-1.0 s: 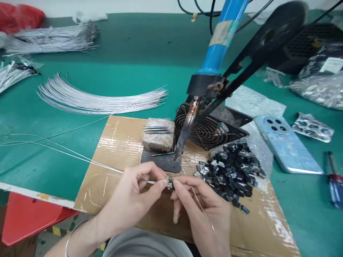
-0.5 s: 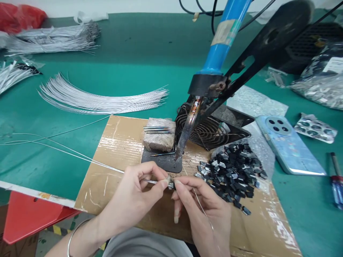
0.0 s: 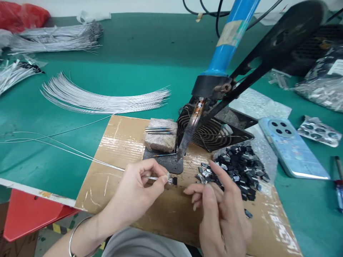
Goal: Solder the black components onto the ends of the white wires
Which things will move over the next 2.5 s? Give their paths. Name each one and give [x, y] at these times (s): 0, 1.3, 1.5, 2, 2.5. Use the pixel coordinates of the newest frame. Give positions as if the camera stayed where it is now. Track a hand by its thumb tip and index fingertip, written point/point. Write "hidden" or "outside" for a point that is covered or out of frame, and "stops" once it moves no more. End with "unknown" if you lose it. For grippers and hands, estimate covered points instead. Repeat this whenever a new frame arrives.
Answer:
thin solder wire: hidden [197, 182] [199, 182] [211, 206] [203, 201]
left hand: [170, 177]/[166, 183] [169, 174]/[166, 180] [168, 175]/[165, 181] [169, 174]/[166, 180] [170, 169]/[167, 176]
right hand: [209, 185]/[209, 166] [203, 185]/[200, 189] [205, 183]/[192, 179] [205, 184]/[204, 176] [196, 188]/[197, 201]

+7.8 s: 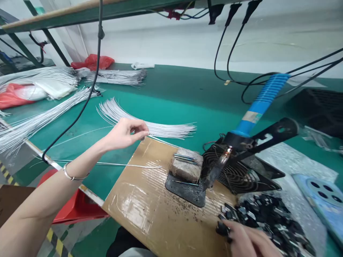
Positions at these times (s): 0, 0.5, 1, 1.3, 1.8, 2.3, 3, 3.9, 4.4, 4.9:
thin solder wire: hidden [212, 242] [214, 240] [218, 241] [214, 247] [211, 253] outside outside stops
pair of white wires: [126, 128] [133, 155] [138, 157] [137, 158] [131, 173] [130, 174] [131, 173] [128, 174] stops
left hand: [149, 134]/[146, 138] [150, 169]/[146, 174] [152, 176]/[158, 180] [151, 178]/[156, 186] [168, 210]/[172, 208] [186, 220]/[182, 228] [191, 213]/[187, 224] [187, 213]/[183, 223] stops

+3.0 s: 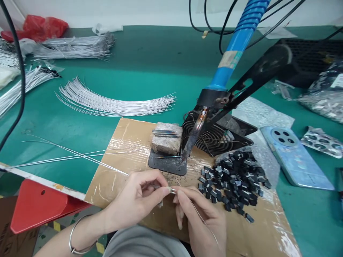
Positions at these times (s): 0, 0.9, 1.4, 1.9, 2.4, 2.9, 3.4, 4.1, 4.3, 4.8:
thin solder wire: [202, 218] [205, 218] [207, 217] [206, 216] [207, 218] [206, 220] [205, 219] [204, 217] [206, 217] [208, 214]
pair of white wires: [102, 164] [99, 167] [99, 165] [99, 165] [97, 168] [95, 172] stops
right hand: [180, 193]/[173, 189] [178, 192]/[173, 190] [179, 192]/[172, 195] [179, 192]/[173, 197] [179, 190]/[173, 194] [179, 191]/[173, 193] [182, 188]/[173, 188] [177, 191]/[172, 193] [177, 192]/[172, 191] [179, 192]/[172, 196]

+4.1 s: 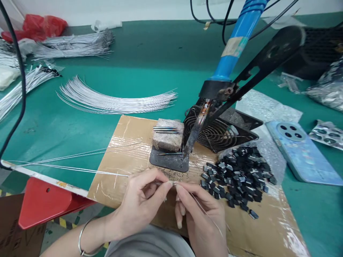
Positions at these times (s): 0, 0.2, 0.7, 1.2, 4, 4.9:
thin solder wire: [206, 213] [209, 213] [210, 210] [209, 215] hidden [196, 226]
pair of white wires: [95, 171] [96, 171] [96, 169] [96, 171] [81, 151] [81, 151]
pair of white wires: hidden hidden hidden hidden [83, 140] [95, 184]
left hand: [169, 183]/[169, 192] [168, 184]/[169, 193] [168, 186]/[167, 194] [167, 184]/[168, 191] [107, 148]/[107, 154] [116, 188]/[116, 192]
right hand: [179, 187]/[174, 189] [179, 188]/[174, 187] [181, 189]/[174, 193] [181, 188]/[176, 191] [185, 192]/[179, 193] [165, 206]/[166, 223]

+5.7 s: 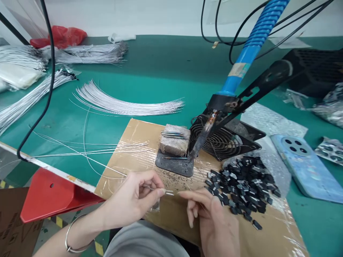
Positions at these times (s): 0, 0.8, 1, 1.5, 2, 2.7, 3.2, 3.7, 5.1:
pair of white wires: [106, 167] [106, 167] [106, 168] [107, 168] [107, 168] [105, 168] [103, 169] [103, 169] [101, 173]
left hand: [170, 195]/[163, 197] [173, 195]/[165, 198] [173, 193]/[164, 198] [173, 195]/[164, 200] [172, 191]/[164, 199] [170, 190]/[165, 198] [170, 188]/[167, 196] [169, 187]/[165, 196] [168, 183]/[165, 193]
right hand: [206, 199]/[182, 197] [177, 195]/[171, 190] [177, 194]/[171, 193] [178, 195]/[173, 200] [179, 193]/[172, 197] [179, 192]/[173, 192] [181, 191]/[173, 194] [180, 190]/[174, 193] [178, 189]/[174, 186]

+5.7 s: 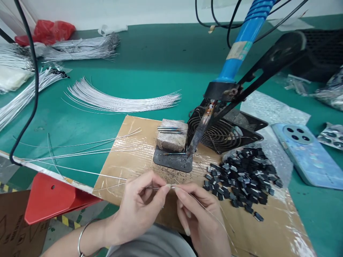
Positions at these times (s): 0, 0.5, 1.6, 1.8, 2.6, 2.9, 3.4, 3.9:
pair of white wires: [96, 174] [97, 174] [97, 174] [97, 174] [87, 153] [82, 150] hidden hidden
left hand: [166, 187]/[164, 196] [165, 186]/[164, 194] [163, 187]/[165, 193] [164, 186]/[165, 194] [148, 156]/[150, 160] [140, 145]/[141, 147] [130, 116]/[133, 116] [135, 114]/[136, 106]
right hand: [178, 190]/[173, 194] [179, 187]/[173, 192] [178, 187]/[172, 191] [178, 187]/[172, 191] [248, 190]/[222, 181] [236, 189]/[215, 185] [231, 189]/[213, 187] [229, 189]/[213, 188]

